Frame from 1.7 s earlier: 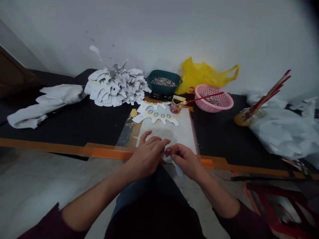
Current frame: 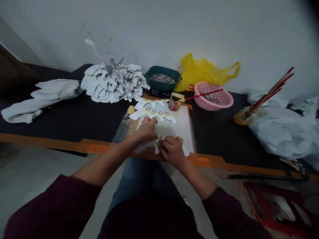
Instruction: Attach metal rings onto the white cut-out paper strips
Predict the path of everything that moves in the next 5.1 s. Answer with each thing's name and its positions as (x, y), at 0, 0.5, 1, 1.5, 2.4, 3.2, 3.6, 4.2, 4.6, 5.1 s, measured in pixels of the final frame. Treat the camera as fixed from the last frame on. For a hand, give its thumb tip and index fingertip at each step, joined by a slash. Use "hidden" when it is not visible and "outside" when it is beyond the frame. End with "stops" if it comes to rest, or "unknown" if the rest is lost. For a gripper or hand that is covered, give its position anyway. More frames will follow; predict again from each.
left hand: (155, 135)/(158, 125) (155, 142)/(162, 138) (155, 142)/(161, 142) (154, 143)/(160, 143) (154, 147)/(161, 144) (158, 144)/(159, 143) (158, 145)/(160, 142) (157, 144)/(160, 143) (156, 148)/(160, 145) (153, 148)/(155, 148)
right hand: (161, 146)/(159, 143) (161, 146)/(160, 144) (163, 144)/(161, 146) (165, 144)/(161, 144) (164, 144)/(162, 147) (167, 146)/(162, 145) (166, 147)/(163, 147) (167, 146)/(162, 145) (166, 151)/(161, 149) (160, 142)/(159, 138)

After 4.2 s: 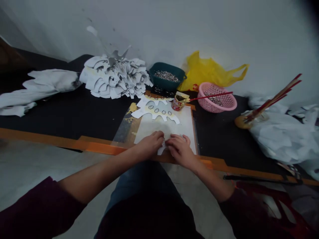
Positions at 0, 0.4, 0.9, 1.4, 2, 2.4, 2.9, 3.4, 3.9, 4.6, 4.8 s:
white cut-out paper strip: (162, 147) (161, 148) (161, 146) (156, 139) (155, 143) (157, 145) (154, 145) (155, 150) (155, 153) (152, 151) (152, 151)
small bunch of metal rings: hidden hidden hidden (169, 138) (169, 147) (169, 154) (168, 154) (168, 162) (169, 164) (167, 165) (165, 166)
left hand: (160, 144)/(162, 143) (159, 148)/(163, 145) (156, 149)/(158, 148) (158, 148)/(157, 143) (160, 148)/(157, 147) (158, 147)/(153, 145) (159, 148)/(155, 140) (162, 157)/(159, 152) (161, 157)/(161, 153) (160, 158)/(159, 149) (159, 156)/(157, 148)
right hand: (170, 147)/(165, 145) (169, 151)/(163, 149) (163, 142)/(162, 138) (163, 140)/(166, 137) (160, 140)/(160, 142) (161, 144)/(159, 146) (162, 143)/(158, 143) (160, 152)/(162, 148) (162, 154)/(164, 156) stops

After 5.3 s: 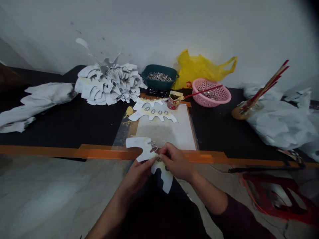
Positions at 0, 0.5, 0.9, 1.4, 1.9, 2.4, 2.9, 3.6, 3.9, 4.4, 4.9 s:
white cut-out paper strip: (153, 155) (155, 152) (151, 148) (149, 148) (154, 146) (162, 146) (162, 149) (164, 155) (160, 153) (160, 158) (159, 160)
left hand: (154, 158)/(157, 150) (162, 156)/(160, 151) (160, 153)/(157, 146) (157, 151)/(154, 144) (156, 160)/(149, 148) (172, 137)/(171, 139) (167, 136)/(165, 138) (167, 142)/(164, 142) (165, 143)/(161, 141) (163, 143)/(160, 143) (162, 145)/(159, 144)
right hand: (162, 154)/(164, 155) (162, 154)/(163, 154) (160, 151)/(160, 152) (163, 150)/(158, 150) (169, 145)/(166, 147) (172, 138)/(169, 139) (172, 145)/(167, 144) (168, 143)/(167, 137) (168, 142)/(169, 137) (166, 144)/(165, 136) (166, 147)/(166, 137)

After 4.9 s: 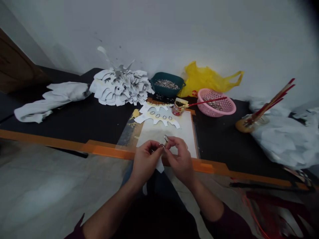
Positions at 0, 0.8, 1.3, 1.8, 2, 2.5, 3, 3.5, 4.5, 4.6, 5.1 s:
white cut-out paper strip: (160, 163) (158, 161) (159, 164) (159, 162) (160, 160) (169, 144) (166, 144) (167, 146) (168, 147) stops
small bunch of metal rings: hidden hidden hidden (169, 146) (173, 148) (183, 149) (179, 153) (181, 153) (182, 154) (182, 154) (184, 160)
left hand: (164, 148)/(162, 147) (162, 149)/(159, 149) (161, 152)/(158, 153) (163, 153)/(159, 153) (165, 153)/(162, 151) (165, 152)/(171, 150) (167, 154)/(169, 156) (170, 150)/(167, 146) (173, 151)/(169, 152) (172, 150)/(170, 152) (169, 155)/(168, 156)
right hand: (168, 150)/(169, 140) (166, 152)/(165, 148) (167, 152)/(164, 153) (167, 151)/(166, 142) (168, 150)/(166, 137) (177, 147)/(179, 141) (173, 151)/(175, 146) (175, 151)/(177, 147) (176, 151)/(180, 148) (176, 152)/(179, 149) (178, 156)/(183, 155)

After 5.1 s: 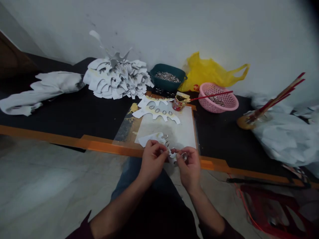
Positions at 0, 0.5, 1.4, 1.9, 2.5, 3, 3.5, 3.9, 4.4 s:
left hand: (168, 151)/(168, 153) (166, 151)/(165, 152) (170, 143)/(174, 135) (163, 141)/(164, 128) (165, 141)/(164, 127) (161, 134)/(167, 127) (163, 146)/(170, 143) stops
right hand: (177, 153)/(182, 152) (177, 154)/(182, 152) (175, 144)/(170, 136) (174, 143)/(168, 139) (171, 147)/(166, 143) (168, 147)/(164, 144) (171, 146)/(169, 145) (172, 145)/(167, 146) (173, 144)/(168, 147)

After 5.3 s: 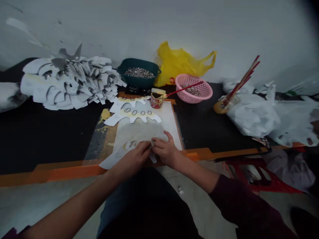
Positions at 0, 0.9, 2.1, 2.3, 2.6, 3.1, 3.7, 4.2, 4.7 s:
white cut-out paper strip: (151, 151) (150, 151) (150, 151) (148, 152) (141, 153) (132, 159) (134, 162) (132, 165) (121, 170)
left hand: (147, 156)/(154, 153) (147, 157)/(152, 156) (148, 161)/(148, 157) (148, 163)/(149, 156) (143, 165)/(141, 158) (144, 161)/(141, 153) (144, 165)/(143, 156) (135, 173)/(138, 162) (136, 169)/(132, 163)
right hand: (155, 149)/(153, 153) (158, 152)/(154, 155) (157, 155)/(156, 154) (153, 149)/(153, 144) (152, 151)/(153, 149) (144, 165)/(151, 160) (150, 159)/(151, 155) (150, 162)/(150, 159) (144, 167)/(143, 162)

